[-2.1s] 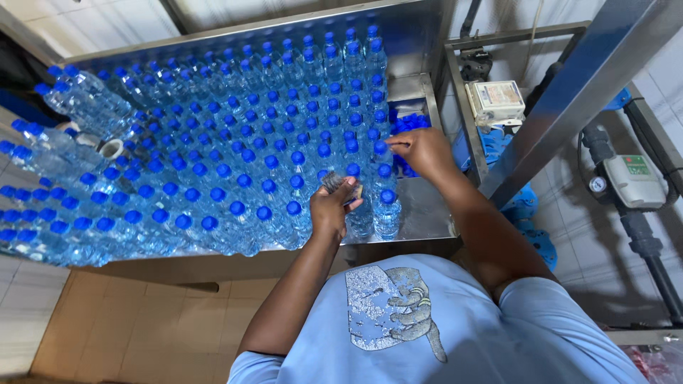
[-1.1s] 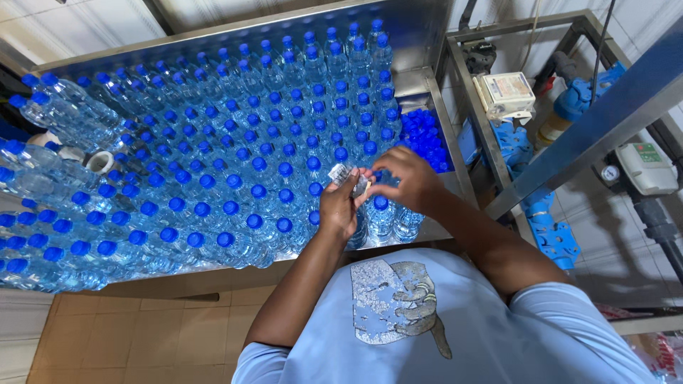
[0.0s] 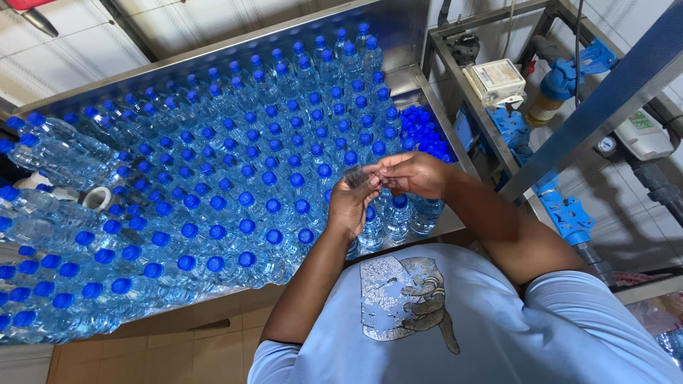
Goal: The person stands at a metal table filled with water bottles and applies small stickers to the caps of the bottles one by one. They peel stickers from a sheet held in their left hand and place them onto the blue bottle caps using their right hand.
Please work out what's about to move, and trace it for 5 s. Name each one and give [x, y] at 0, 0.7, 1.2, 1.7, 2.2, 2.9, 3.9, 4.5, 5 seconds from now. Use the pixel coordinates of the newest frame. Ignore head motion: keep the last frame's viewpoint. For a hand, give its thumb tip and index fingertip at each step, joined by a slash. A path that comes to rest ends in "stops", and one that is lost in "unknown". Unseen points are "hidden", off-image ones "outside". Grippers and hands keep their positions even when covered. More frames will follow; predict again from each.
stack of clear plastic stickers: [357, 177] [346, 171] [343, 172] [347, 171] [343, 170] [345, 170] [357, 182] [346, 185] [344, 200]
single clear plastic sticker: hidden [377, 165] [381, 161] [375, 162] [384, 135] hidden hidden hidden hidden
left hand: [378, 178]/[374, 167] [370, 170]/[365, 164] [366, 170]/[362, 168] [369, 171]/[366, 169] [360, 169]/[361, 166] [355, 167]/[354, 164] [380, 182]/[374, 177] [365, 184]/[356, 182] [361, 197]/[351, 196]
right hand: [379, 171]/[375, 177] [377, 161]/[378, 157] [383, 156]/[381, 153] [380, 160]/[379, 151] [387, 143]/[387, 135] [372, 169]/[372, 147] [385, 177]/[385, 170] [401, 172]/[400, 170] [388, 185]/[376, 171]

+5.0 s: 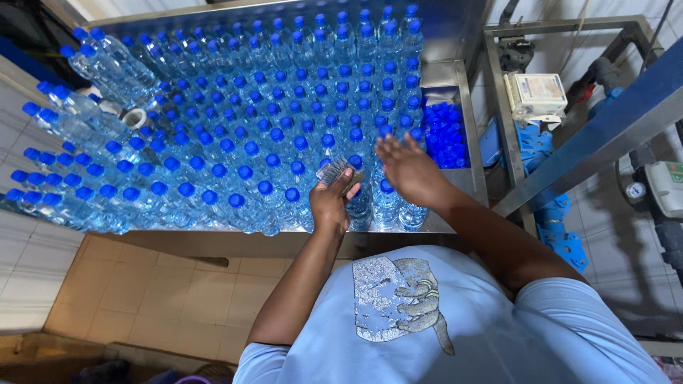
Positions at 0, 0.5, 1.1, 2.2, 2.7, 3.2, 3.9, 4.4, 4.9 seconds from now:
stack of clear plastic stickers: [335, 172] [353, 191] [372, 201] [323, 191] [328, 185] [309, 174] [322, 180] [314, 178] [307, 174]
left hand: [350, 173]/[344, 170] [375, 189]/[370, 186] [390, 206]/[387, 200] [340, 197]/[339, 193] [340, 197]/[340, 192] [323, 178]/[322, 173] [338, 187]/[337, 182] [333, 184]/[332, 179] [315, 171]/[318, 170]
right hand: [380, 169]/[374, 153] [376, 198]/[375, 176] [405, 216]/[397, 214] [335, 198]/[339, 193] [339, 201]/[337, 199] [351, 183]/[352, 180] [335, 185]/[336, 183] [335, 185]/[326, 181] [349, 159]/[352, 152]

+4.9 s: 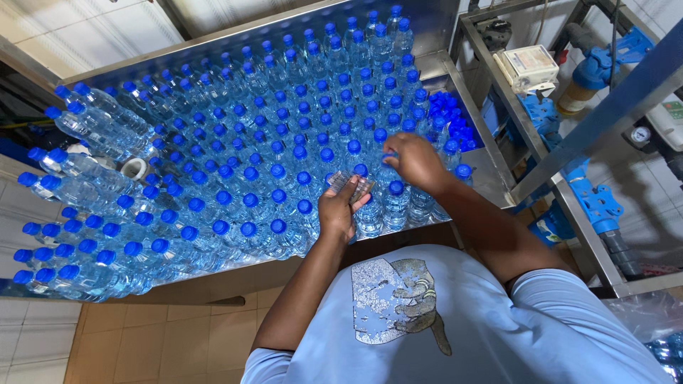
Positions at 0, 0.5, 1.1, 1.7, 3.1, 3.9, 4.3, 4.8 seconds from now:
stack of clear plastic stickers: [347, 185] [347, 179] [351, 176] [347, 176] [327, 186] [323, 187] [322, 188] [327, 193]
single clear plastic sticker: hidden hidden hidden hidden [354, 178] [351, 179] [357, 146] hidden
left hand: [356, 179]/[356, 178] [359, 177]/[357, 173] [372, 175]/[367, 170] [362, 172]/[359, 169] [346, 185]/[342, 182] [344, 184]/[340, 182] [341, 183]/[339, 182] [335, 191]/[338, 186]
right hand: [384, 161]/[385, 153] [374, 197]/[381, 151] [378, 174]/[375, 169] [386, 134]/[383, 131] [350, 174]/[346, 172] [356, 177]/[352, 173] [364, 148]/[362, 145] [352, 141]/[353, 135]

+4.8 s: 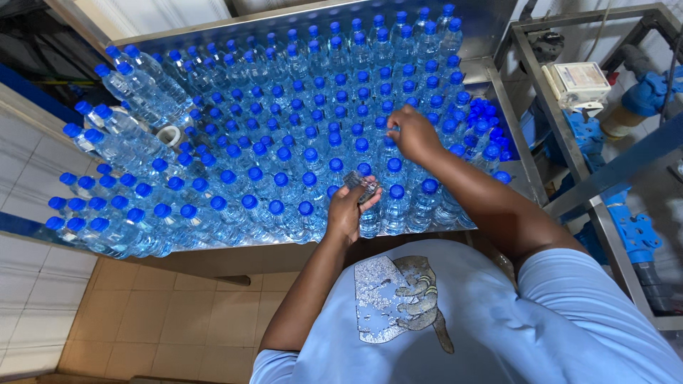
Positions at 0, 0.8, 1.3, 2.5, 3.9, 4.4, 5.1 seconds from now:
stack of clear plastic stickers: [359, 183] [353, 180] [357, 184] [355, 194] [351, 208] [357, 208] [356, 220]
left hand: [367, 182]/[370, 177] [374, 179]/[372, 177] [378, 184]/[375, 181] [365, 190]/[367, 187] [367, 214]/[370, 208] [359, 207]/[370, 196] [374, 219]/[372, 217]
right hand: [389, 135]/[391, 129] [378, 180]/[377, 171] [394, 185]/[384, 184] [378, 195]/[384, 161] [405, 197]/[407, 189] [398, 213]/[390, 186] [382, 210]/[382, 201]

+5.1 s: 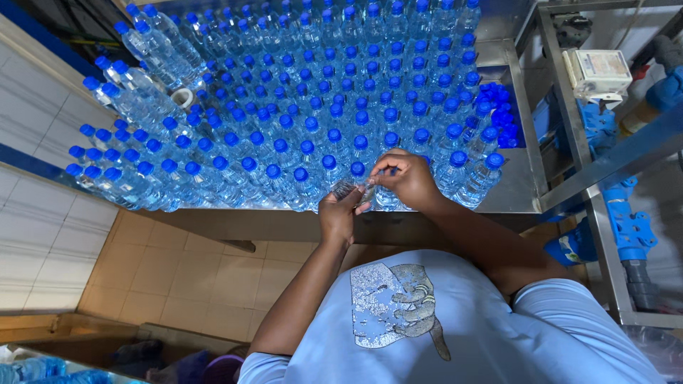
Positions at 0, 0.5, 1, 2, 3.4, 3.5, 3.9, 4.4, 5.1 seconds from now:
stack of clear plastic stickers: [347, 189] [332, 198] [326, 195] [310, 165] [317, 140] [317, 140] [318, 141] [313, 142] [306, 141]
left hand: [363, 189]/[362, 187] [346, 194]/[342, 193] [340, 190]/[336, 190] [327, 173]/[330, 170] [318, 139]/[324, 139] [319, 139]/[324, 139] [323, 140]/[327, 139] [332, 147]/[331, 141] [318, 142]/[318, 140]
right hand: [370, 180]/[372, 171] [365, 168]/[363, 164] [368, 187]/[347, 170] [329, 174]/[332, 166] [342, 155]/[344, 134] [342, 162]/[345, 137] [342, 156]/[349, 132] [333, 144]/[332, 130] [368, 115]/[368, 112]

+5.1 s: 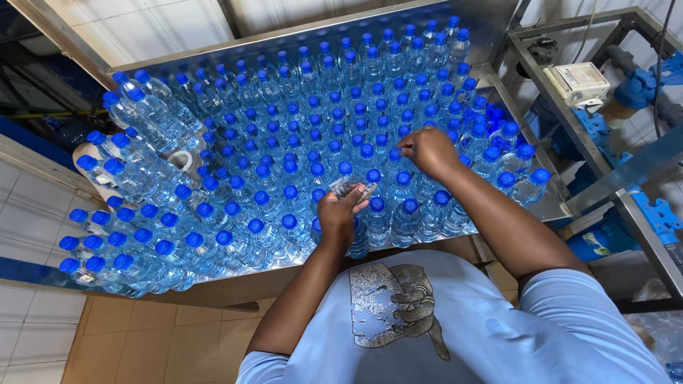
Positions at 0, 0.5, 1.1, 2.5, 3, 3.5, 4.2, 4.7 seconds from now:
stack of clear plastic stickers: [348, 188] [337, 188] [344, 190] [316, 196] [320, 196] [321, 199] [322, 198] [308, 199]
single clear plastic sticker: hidden hidden hidden hidden hidden [346, 197] [346, 195] [346, 163]
left hand: [363, 187]/[359, 185] [354, 184]/[351, 183] [366, 189]/[362, 187] [334, 193]/[334, 193] [339, 193]/[338, 192] [342, 196]/[341, 195] [343, 198]/[344, 197] [328, 197]/[330, 196]
right hand: [400, 152]/[398, 149] [382, 179]/[387, 153] [366, 193]/[365, 184] [363, 142]/[365, 138] [342, 196]/[337, 183] [344, 193]/[341, 189] [349, 191]/[348, 187] [351, 164]/[349, 159]

